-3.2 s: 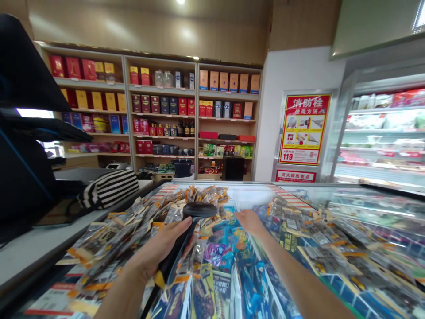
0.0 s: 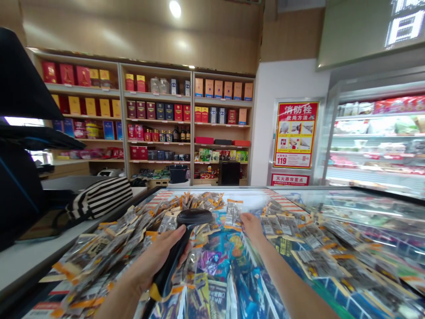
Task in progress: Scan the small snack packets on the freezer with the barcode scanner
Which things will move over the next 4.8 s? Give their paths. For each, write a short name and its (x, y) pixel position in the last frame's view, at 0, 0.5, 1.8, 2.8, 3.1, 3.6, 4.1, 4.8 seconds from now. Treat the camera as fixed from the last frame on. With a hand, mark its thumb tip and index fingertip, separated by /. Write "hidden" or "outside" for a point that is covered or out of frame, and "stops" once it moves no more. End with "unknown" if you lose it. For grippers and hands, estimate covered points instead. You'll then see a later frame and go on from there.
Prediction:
black and yellow barcode scanner: (183, 237) (184, 237) (144, 257) (174, 257) (153, 263) (116, 280) (76, 301) (118, 273)
small clear snack packet: hidden hidden (205, 218) (221, 229) (238, 225) (262, 220) hidden hidden
left hand: (188, 226)/(189, 246) (187, 227)/(192, 241) (150, 239)/(155, 261) (175, 243)/(184, 257) (157, 246)/(163, 266) (121, 260)/(126, 283) (83, 277)/(93, 299) (120, 254)/(135, 270)
right hand: (242, 215)/(238, 216) (239, 216)/(235, 217) (210, 219)/(209, 224) (230, 230)/(228, 230) unknown

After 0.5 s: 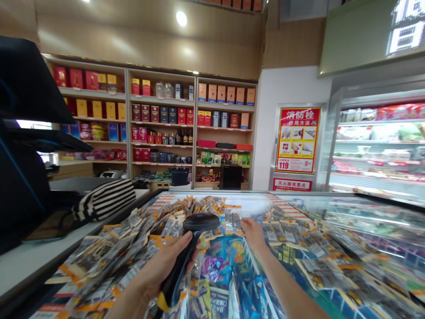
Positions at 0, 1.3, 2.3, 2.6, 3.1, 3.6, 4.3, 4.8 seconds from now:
black and yellow barcode scanner: (189, 242) (151, 261) (180, 262) (160, 267) (124, 284) (86, 304) (127, 276) (151, 284)
small clear snack packet: hidden (208, 223) (224, 234) (242, 231) (265, 226) hidden hidden hidden
small clear snack packet: hidden hidden hidden hidden hidden hidden (193, 259) (239, 233)
left hand: (192, 232)/(197, 246) (157, 243)/(161, 265) (181, 248)/(189, 262) (164, 250)/(169, 271) (130, 264)/(134, 287) (93, 280)/(101, 302) (130, 257)/(142, 274) (152, 263)/(160, 284)
right hand: (242, 221)/(238, 222) (213, 223)/(212, 229) (233, 235)/(231, 235) unknown

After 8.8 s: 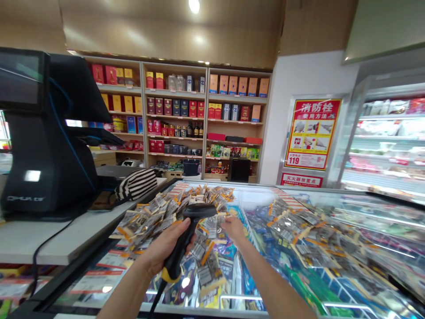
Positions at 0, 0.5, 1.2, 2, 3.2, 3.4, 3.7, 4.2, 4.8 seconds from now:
black and yellow barcode scanner: (189, 229) (209, 225) (214, 228) (221, 227) (223, 231) (221, 228) (223, 229) (221, 231) (221, 232)
small clear snack packet: (214, 226) (255, 215) (262, 214) (262, 215) stops
left hand: (190, 221)/(194, 233) (211, 218)/(214, 234) (217, 222)/(221, 236) (223, 221)/(228, 231) (224, 224)/(228, 236) (223, 222)/(227, 234) (226, 223)/(228, 236) (223, 224)/(225, 238) (223, 225)/(228, 235)
right hand: (223, 224)/(223, 224) (261, 215)/(261, 214) (268, 214)/(268, 214) (268, 214)/(268, 213) (271, 213)/(271, 213) stops

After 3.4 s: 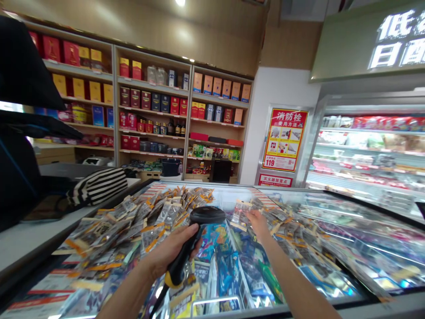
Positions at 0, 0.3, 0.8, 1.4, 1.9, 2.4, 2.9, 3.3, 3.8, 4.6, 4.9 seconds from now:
black and yellow barcode scanner: (195, 233) (198, 234) (195, 236) (195, 237) (161, 229) (148, 234) (160, 243) (182, 240) (166, 232) (140, 248) (148, 249)
small clear snack packet: (241, 215) (239, 216) (240, 216) (241, 217) (272, 220) hidden hidden hidden hidden hidden hidden
small clear snack packet: hidden hidden hidden hidden (187, 230) (168, 252) (223, 214) (237, 213) (278, 219) hidden hidden
small clear snack packet with cream edges: (185, 283) (185, 283) (185, 283) (185, 283) (185, 283) (185, 283) (185, 283) (185, 283) (185, 283) (174, 278) (201, 243)
left hand: (198, 227)/(201, 238) (200, 227)/(203, 241) (198, 229)/(199, 243) (197, 230)/(202, 239) (164, 223)/(172, 230) (150, 226)/(159, 234) (159, 236)/(164, 251) (184, 234)/(188, 246) (169, 227)/(172, 239) (144, 241)/(150, 253) (149, 240)/(154, 255)
right hand: (247, 214)/(247, 214) (246, 215)/(247, 214) (246, 214)/(246, 214) (247, 214)/(248, 214) (276, 213)/(278, 209) (173, 252)/(182, 249) (226, 219)/(228, 217) (239, 218)/(240, 215) (285, 217)/(285, 215) (173, 286)/(190, 263) (207, 245)/(208, 233)

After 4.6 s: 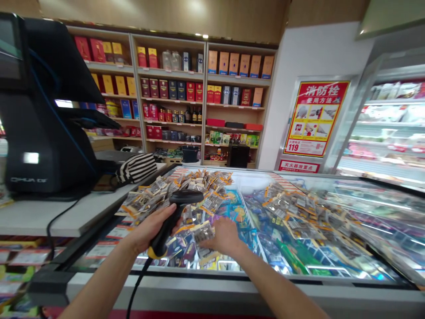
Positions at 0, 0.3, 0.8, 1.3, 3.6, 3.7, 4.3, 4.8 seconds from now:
black and yellow barcode scanner: (175, 213) (181, 213) (207, 212) (202, 207) (226, 191) (225, 190) (213, 188) (207, 185)
small clear snack packet with cream edges: (203, 237) (223, 214) (254, 196) (263, 195) hidden hidden hidden hidden
small clear snack packet: hidden hidden hidden hidden (264, 191) (264, 191) (272, 193) hidden
left hand: (177, 207)/(182, 217) (182, 207)/(186, 218) (208, 206)/(211, 219) (203, 203)/(207, 214) (229, 190)/(229, 196) (227, 189)/(227, 197) (217, 185)/(217, 193) (210, 180)/(210, 192)
right hand: (202, 244)/(213, 231) (228, 218)/(228, 209) (254, 198)/(255, 194) (266, 195)/(267, 193) (269, 191)/(270, 189) (269, 191)/(269, 189) (278, 196)/(274, 195) (246, 191)/(248, 193)

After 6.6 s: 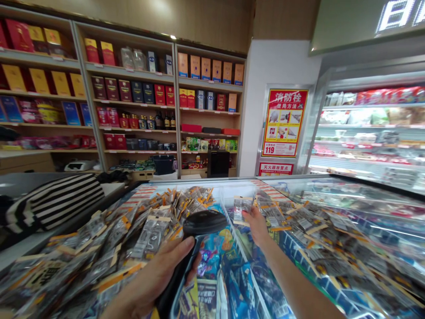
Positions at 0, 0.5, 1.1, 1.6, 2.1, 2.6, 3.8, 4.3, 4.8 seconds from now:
black and yellow barcode scanner: (191, 245) (194, 247) (179, 239) (155, 223) (163, 226) (177, 236) (153, 227) (155, 228) (167, 235)
small clear snack packet: (242, 211) (242, 211) (263, 209) hidden hidden hidden hidden hidden hidden
small clear snack packet: hidden hidden hidden hidden (203, 205) (230, 210) hidden hidden hidden
small clear snack packet: hidden hidden hidden hidden hidden hidden hidden (204, 218) (222, 206)
left hand: (194, 239)/(198, 257) (199, 240)/(202, 255) (188, 228)/(189, 250) (161, 215)/(163, 228) (166, 218)/(172, 232) (181, 228)/(184, 246) (157, 220)/(163, 236) (160, 220)/(163, 236) (171, 225)/(177, 237)
right hand: (244, 212)/(245, 206) (243, 214)/(244, 207) (265, 209)/(266, 203) (273, 208)/(276, 201) (208, 206)/(207, 211) (236, 206)/(234, 206) (228, 205)/(227, 205) (211, 215)/(210, 216) (230, 213)/(230, 212)

